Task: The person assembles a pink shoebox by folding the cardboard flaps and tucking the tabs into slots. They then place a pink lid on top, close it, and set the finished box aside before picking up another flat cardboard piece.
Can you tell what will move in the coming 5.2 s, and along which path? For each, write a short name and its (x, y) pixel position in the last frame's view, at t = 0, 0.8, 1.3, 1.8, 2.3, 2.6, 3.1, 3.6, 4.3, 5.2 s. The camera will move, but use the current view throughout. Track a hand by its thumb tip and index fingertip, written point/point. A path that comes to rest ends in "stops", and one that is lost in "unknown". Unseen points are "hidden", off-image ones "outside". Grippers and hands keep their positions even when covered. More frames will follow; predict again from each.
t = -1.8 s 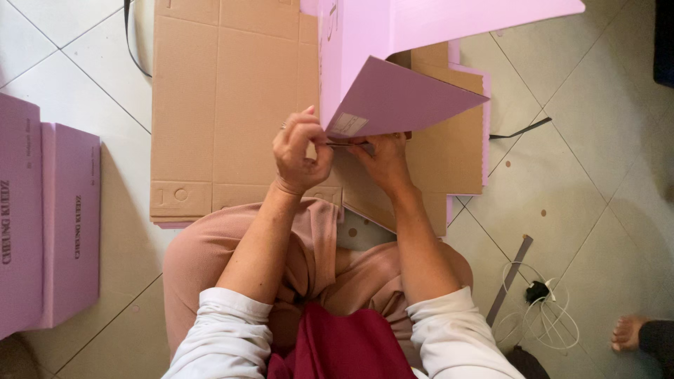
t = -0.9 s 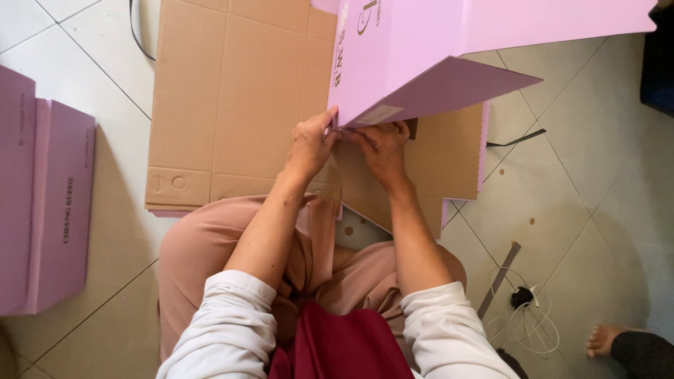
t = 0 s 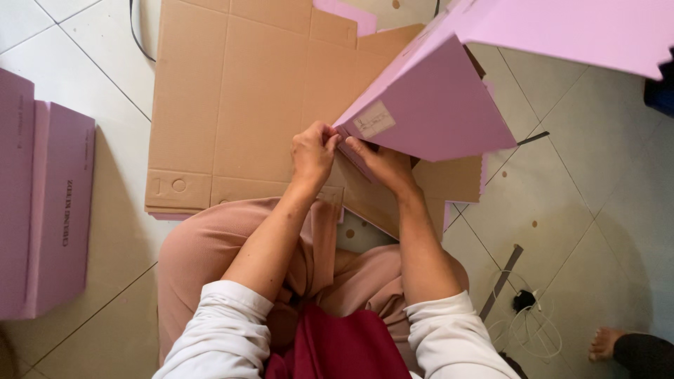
pink cardboard shoebox with hinged lid: (427, 105) (431, 125) (430, 125) (430, 131) (429, 125) (471, 126) (396, 167) (490, 227) (444, 197) (423, 189)
left hand: (338, 136)/(332, 134) (356, 148)/(340, 136) (342, 145)/(341, 145) (344, 141)/(341, 144) (344, 143)/(349, 142) (353, 144)/(360, 127) (379, 161)/(380, 90) (465, 274)/(429, 204) (405, 283)/(406, 280) (410, 293)/(416, 288)
right hand: (350, 139)/(356, 130) (359, 138)/(360, 134) (354, 143)/(355, 138) (353, 149)/(355, 141) (355, 158)/(358, 145) (385, 167)/(383, 149) (425, 232)/(399, 206) (481, 293)/(457, 277) (453, 287)/(458, 287) (419, 289)/(411, 283)

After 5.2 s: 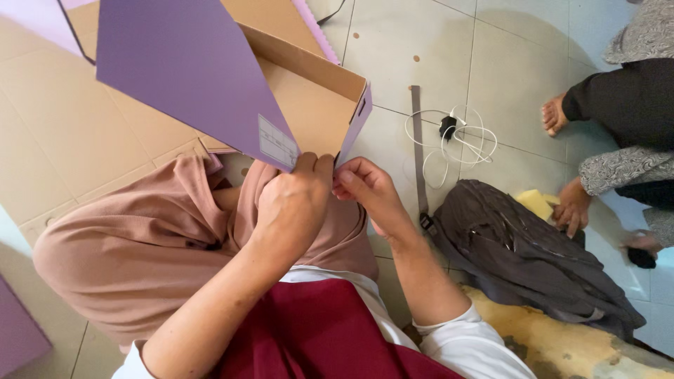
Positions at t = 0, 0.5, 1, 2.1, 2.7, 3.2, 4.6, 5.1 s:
pink cardboard shoebox with hinged lid: (269, 89) (278, 111) (270, 100) (277, 81) (262, 81) (257, 79) (261, 76) (285, 79)
left hand: (321, 179)/(323, 172) (321, 181)/(319, 178) (319, 180)/(317, 176) (325, 167)/(321, 162) (314, 155)/(308, 144) (289, 146)/(289, 134) (320, 158)/(319, 152) (329, 176)/(331, 172)
right hand: (344, 175)/(339, 176) (342, 176)/(340, 175) (344, 170)/(337, 177) (354, 165)/(346, 173) (327, 187)/(320, 159) (330, 161)/(338, 146) (348, 163)/(342, 163) (344, 162)/(346, 173)

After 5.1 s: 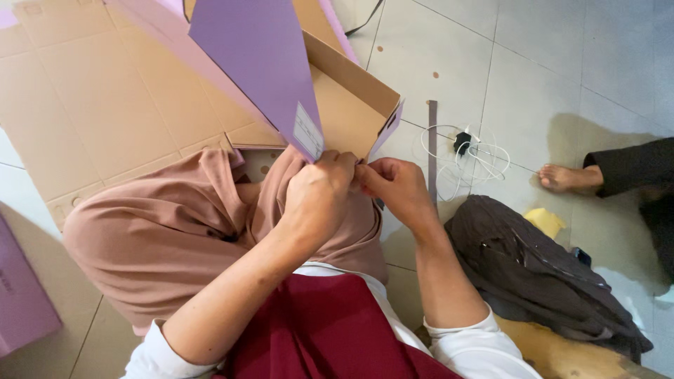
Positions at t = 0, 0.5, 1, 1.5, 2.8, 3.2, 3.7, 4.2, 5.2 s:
pink cardboard shoebox with hinged lid: (311, 84) (307, 83) (299, 79) (292, 76) (326, 76) (307, 74) (303, 66) (283, 69) (280, 89)
left hand: (345, 180)/(347, 177) (351, 173)/(346, 166) (341, 162)/(344, 151) (339, 163)/(341, 142) (333, 168)/(335, 154) (333, 158)/(323, 158) (330, 163)/(323, 154) (317, 157)/(312, 147) (318, 208)/(329, 194)
right hand: (360, 168)/(360, 180) (364, 171)/(365, 184) (358, 166)/(353, 174) (350, 167)/(346, 179) (347, 165)/(346, 173) (341, 163)/(340, 176) (336, 159)/(329, 168) (322, 161)/(315, 165) (361, 196)/(365, 191)

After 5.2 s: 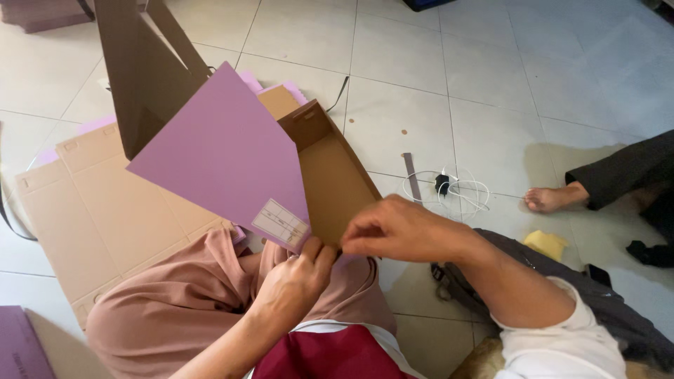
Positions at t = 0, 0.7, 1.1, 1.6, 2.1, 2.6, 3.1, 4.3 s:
pink cardboard shoebox with hinged lid: (269, 168) (363, 206) (425, 229) (429, 236) (447, 235) (448, 219) (445, 236) (420, 241)
left hand: (319, 268)/(327, 252) (322, 332)/(337, 312) (329, 346)/(341, 342) (352, 352)/(349, 344) (369, 371)/(370, 365) (397, 361)/(393, 355) (365, 358)/(356, 353) (355, 339)/(345, 334)
right hand: (353, 249)/(358, 243) (333, 308)/(315, 301) (348, 275)/(328, 262) (352, 312)/(334, 301) (365, 330)/(347, 322) (378, 333)/(360, 331) (359, 339)/(342, 339) (380, 341)/(359, 330)

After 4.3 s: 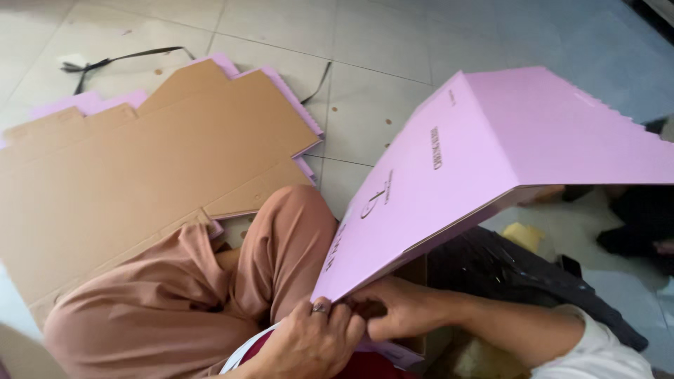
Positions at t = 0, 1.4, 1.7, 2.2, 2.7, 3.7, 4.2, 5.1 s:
pink cardboard shoebox with hinged lid: (405, 232) (149, 135) (130, 141) (148, 148) (164, 168) (176, 167) (171, 156) (191, 168)
left hand: (342, 332)/(332, 328) (112, 199)/(122, 193) (98, 206)/(42, 199) (112, 200)/(92, 183) (88, 210)/(86, 199) (104, 208)/(94, 197) (108, 207)/(106, 207) (90, 208)/(99, 203)
right hand: (366, 333)/(345, 322) (227, 166)/(217, 148) (235, 130)/(238, 112) (217, 119)/(232, 90) (273, 136)/(264, 139) (227, 124)/(228, 116) (240, 134)/(233, 92) (276, 122)/(277, 121)

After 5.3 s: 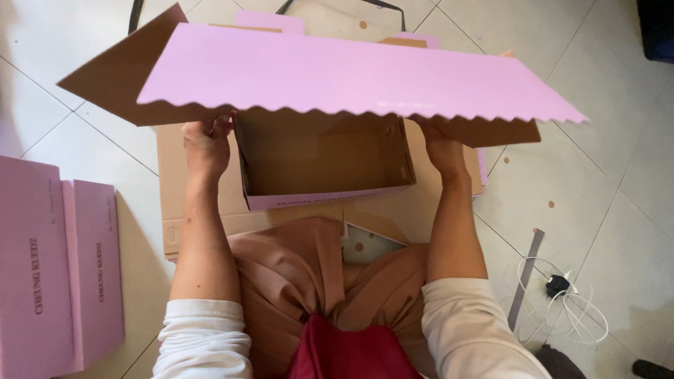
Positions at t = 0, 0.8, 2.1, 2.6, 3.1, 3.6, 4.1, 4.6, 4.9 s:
pink cardboard shoebox with hinged lid: (321, 126) (316, 139) (321, 121) (321, 117) (316, 121) (319, 121) (316, 111) (333, 135) (326, 125)
left hand: (220, 118)/(229, 110) (236, 123)/(239, 116) (234, 111)/(228, 108) (224, 125)/(208, 87) (173, 106)/(127, 70) (191, 115)/(160, 93) (166, 95)/(134, 74) (231, 111)/(210, 87) (247, 123)/(218, 84)
right hand: (421, 120)/(415, 119) (408, 132)/(409, 121) (403, 117)/(400, 117) (422, 124)/(429, 127) (490, 120)/(530, 95) (486, 125)/(508, 116) (512, 76)/(538, 57) (435, 127)/(441, 134) (398, 138)/(404, 140)

